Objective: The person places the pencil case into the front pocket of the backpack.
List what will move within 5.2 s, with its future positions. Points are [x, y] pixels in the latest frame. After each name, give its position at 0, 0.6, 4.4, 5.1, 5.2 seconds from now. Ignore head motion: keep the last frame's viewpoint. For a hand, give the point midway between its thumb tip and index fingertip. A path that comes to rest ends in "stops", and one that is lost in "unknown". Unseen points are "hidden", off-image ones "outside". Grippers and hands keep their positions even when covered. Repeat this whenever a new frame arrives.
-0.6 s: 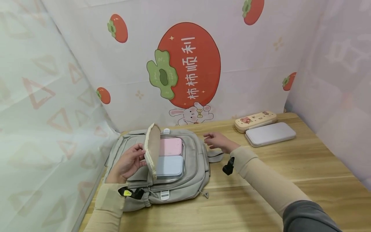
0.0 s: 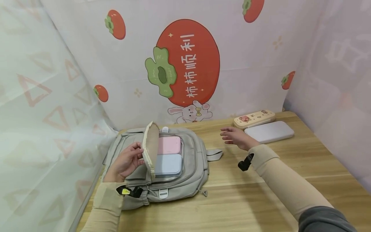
white pencil case: [270, 132] [270, 132] [264, 143] [263, 141] [263, 140]
right hand: [222, 132] [243, 130] [288, 139] [285, 137] [284, 135]

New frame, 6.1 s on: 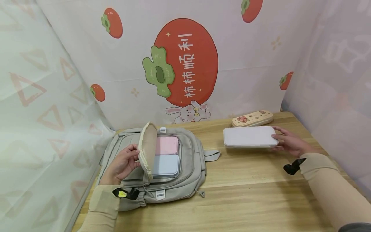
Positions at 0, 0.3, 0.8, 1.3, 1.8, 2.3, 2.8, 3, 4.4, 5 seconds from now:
white pencil case: [250, 137] [246, 137] [237, 136] [226, 137] [221, 138] [218, 139] [214, 141] [212, 141] [195, 152] [187, 157]
right hand: [272, 131] [267, 130] [258, 128] [248, 128] [243, 129] [240, 130] [237, 130] [234, 132] [215, 141] [207, 148]

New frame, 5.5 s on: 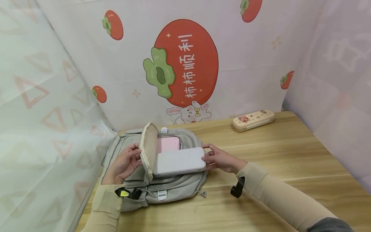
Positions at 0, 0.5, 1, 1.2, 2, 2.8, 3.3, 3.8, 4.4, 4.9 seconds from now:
white pencil case: [180, 161] [175, 162] [169, 163] stops
right hand: [202, 154] [197, 156] [188, 159] [184, 160] [175, 160] [216, 138] [236, 129] [246, 125] [248, 123] [247, 127]

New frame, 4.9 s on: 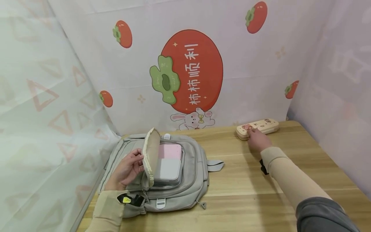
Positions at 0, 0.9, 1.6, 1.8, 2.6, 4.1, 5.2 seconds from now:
cream pencil case with cartoon prints: [257, 128] [253, 143] [253, 149] [253, 149] [256, 149] [250, 143] [244, 140]
right hand: [251, 135] [238, 147] [259, 143] [265, 144] [276, 147] [275, 140] [270, 136]

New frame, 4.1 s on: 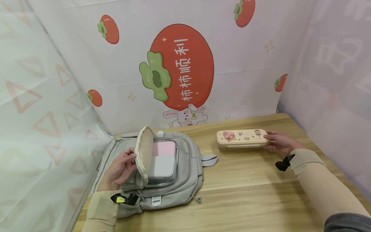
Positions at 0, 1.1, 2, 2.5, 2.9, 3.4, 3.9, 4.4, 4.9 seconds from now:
cream pencil case with cartoon prints: [242, 138] [237, 135] [228, 135] [222, 135] [216, 134] [209, 135] [202, 136] [194, 138] [188, 140]
right hand: [267, 134] [262, 131] [253, 131] [246, 130] [240, 129] [233, 129] [226, 130] [218, 131] [210, 133]

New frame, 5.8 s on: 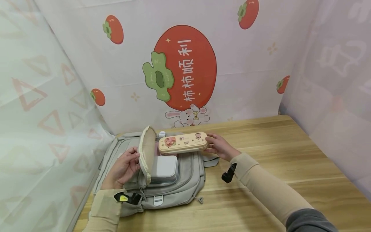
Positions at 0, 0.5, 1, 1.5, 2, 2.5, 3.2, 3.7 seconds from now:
cream pencil case with cartoon prints: [183, 143] [178, 145] [174, 146] [168, 148] [164, 149] [164, 150] [172, 150] hidden
gray backpack's pocket flap: [147, 154] [148, 153] [152, 153] [152, 154] [152, 154] [152, 154] [159, 156] [164, 156]
left hand: [138, 153] [142, 151] [149, 149] [149, 151] [150, 151] [149, 151] [164, 155] [177, 164]
right hand: [206, 137] [201, 140] [194, 142] [181, 144] [171, 146] [170, 147] [193, 155] [195, 159]

